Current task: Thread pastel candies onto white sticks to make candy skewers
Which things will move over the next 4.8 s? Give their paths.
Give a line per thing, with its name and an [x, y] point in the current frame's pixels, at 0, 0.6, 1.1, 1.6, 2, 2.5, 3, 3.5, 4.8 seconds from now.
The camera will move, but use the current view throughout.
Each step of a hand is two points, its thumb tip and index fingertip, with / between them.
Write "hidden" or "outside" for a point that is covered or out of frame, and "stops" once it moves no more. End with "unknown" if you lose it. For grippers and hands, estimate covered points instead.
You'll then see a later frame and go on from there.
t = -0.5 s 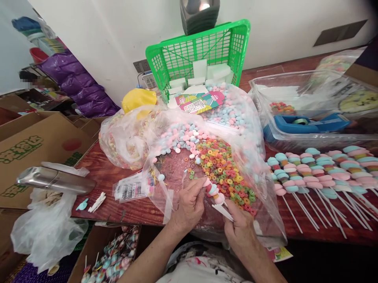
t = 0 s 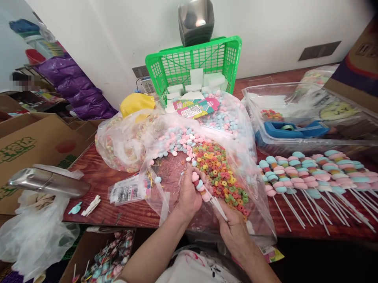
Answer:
pastel candy skewer: [203, 190] [211, 187] [301, 174] hidden hidden hidden hidden hidden hidden
small bundle of white sticks: [219, 208] [226, 208] [326, 194] [373, 236] [228, 212] [215, 216] [223, 213] [228, 211] [216, 204]
single white stick: hidden hidden hidden hidden [215, 196] [206, 199] [205, 195] [211, 192] [206, 190]
round white candy: hidden hidden hidden hidden hidden hidden hidden [188, 157] [196, 176]
left hand: [195, 164]/[201, 177] [204, 163]/[210, 175] [236, 156]/[241, 154] [227, 202]/[233, 206] [176, 157]/[174, 166] [183, 157]/[186, 159] [186, 160]/[187, 163] [190, 160]/[193, 153] [196, 179]/[196, 172]
right hand: [217, 210]/[206, 198] [221, 206]/[210, 198] [324, 204]/[308, 196] [368, 213]/[355, 183] [207, 201]/[201, 195] [205, 205]/[199, 194] [209, 202]/[201, 194] [213, 203]/[207, 192] [218, 206]/[207, 194]

